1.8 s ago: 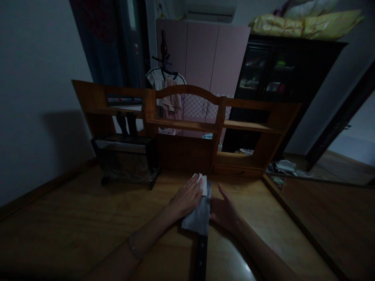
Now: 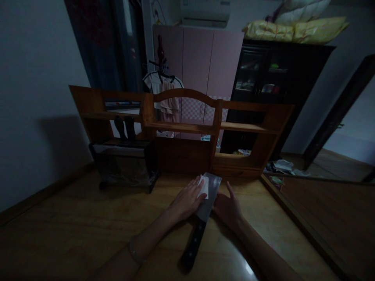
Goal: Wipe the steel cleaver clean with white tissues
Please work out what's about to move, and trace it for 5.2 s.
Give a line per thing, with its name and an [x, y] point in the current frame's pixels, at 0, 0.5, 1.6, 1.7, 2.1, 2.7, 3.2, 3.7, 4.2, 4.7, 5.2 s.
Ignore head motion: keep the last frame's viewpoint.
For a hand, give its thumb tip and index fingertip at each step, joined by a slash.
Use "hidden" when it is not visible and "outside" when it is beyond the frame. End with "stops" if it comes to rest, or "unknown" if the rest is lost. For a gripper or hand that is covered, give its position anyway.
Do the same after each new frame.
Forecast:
steel cleaver with black handle: [205, 209] [207, 206] [211, 203] [211, 203] [211, 203] [211, 203] [211, 204] [212, 203] [211, 203] [211, 203] [208, 205]
white tissue: [203, 187] [212, 197] [206, 189] [209, 191] [211, 193] [215, 199] [212, 196] [207, 191] [219, 205] [209, 193] [217, 199]
left hand: [206, 196]/[206, 181] [213, 207]/[217, 190] [211, 201]/[212, 183] [212, 204]/[215, 186] [212, 205]/[217, 191] [213, 210]/[221, 198] [210, 205]/[217, 193] [208, 201]/[212, 186] [217, 219]/[226, 205] [211, 207]/[213, 187] [217, 213]/[222, 194]
right hand: [225, 184]/[211, 189] [228, 183]/[214, 184] [229, 184]/[219, 183] [229, 184]/[220, 183] [228, 185]/[222, 184] [228, 186]/[223, 186] [230, 185]/[222, 184] [230, 185]/[223, 185] [228, 186]/[223, 187] [229, 184]/[221, 184] [226, 184]/[217, 184]

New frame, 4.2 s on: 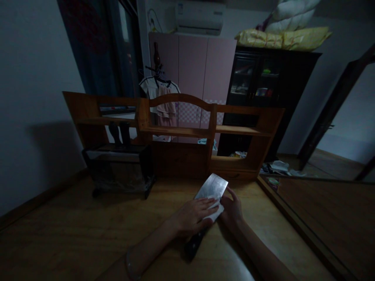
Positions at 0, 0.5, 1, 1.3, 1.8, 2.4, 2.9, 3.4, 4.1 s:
steel cleaver with black handle: [208, 207] [208, 208] [205, 209] [206, 209] [204, 214] [204, 216] [205, 221] [206, 219] [203, 226]
white tissue: [216, 209] [206, 197] [213, 203] [209, 196] [210, 201] [200, 192] [207, 197] [202, 194] [202, 193]
left hand: [213, 223]/[222, 208] [207, 211]/[210, 190] [214, 218]/[219, 197] [209, 209]/[213, 191] [209, 212]/[215, 196] [204, 204]/[203, 186] [211, 214]/[212, 191] [205, 207]/[207, 190] [205, 204]/[206, 186]
right hand: [225, 189]/[219, 191] [226, 187]/[217, 188] [223, 187]/[213, 188] [223, 187]/[214, 186] [217, 188]/[205, 191] [216, 188]/[204, 192] [217, 187]/[199, 195] [218, 187]/[202, 194] [216, 188]/[197, 199]

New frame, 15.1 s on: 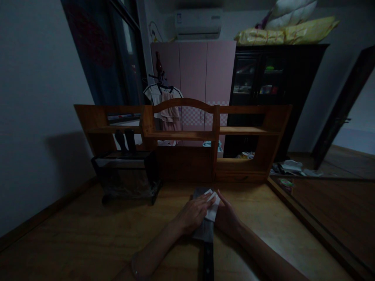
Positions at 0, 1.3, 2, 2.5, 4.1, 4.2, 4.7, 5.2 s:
white tissue: [213, 205] [211, 200] [210, 200] [203, 193] [200, 191] [201, 192] [201, 193] [199, 190]
left hand: [209, 208]/[218, 199] [209, 205]/[215, 193] [207, 204]/[214, 193] [201, 199]/[204, 187] [197, 194]/[201, 186] [197, 194]/[201, 186] [198, 195]/[203, 186] [196, 193]/[200, 184]

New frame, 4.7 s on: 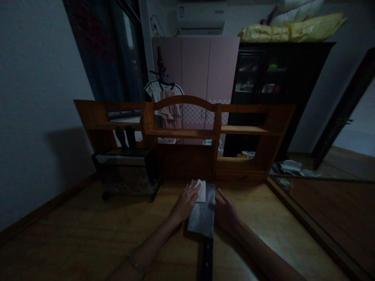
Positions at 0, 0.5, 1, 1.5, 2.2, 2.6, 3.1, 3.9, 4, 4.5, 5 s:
white tissue: [200, 191] [199, 188] [211, 199] [203, 193] [212, 201] [212, 201] [211, 201] [211, 201] [211, 201] [206, 195] [208, 196]
left hand: [198, 193]/[203, 184] [195, 191]/[200, 183] [210, 206]/[215, 194] [202, 199]/[205, 187] [211, 207]/[217, 194] [210, 207]/[217, 194] [209, 206]/[217, 195] [210, 204]/[217, 195] [210, 205]/[217, 195] [205, 201]/[208, 188] [207, 204]/[211, 190]

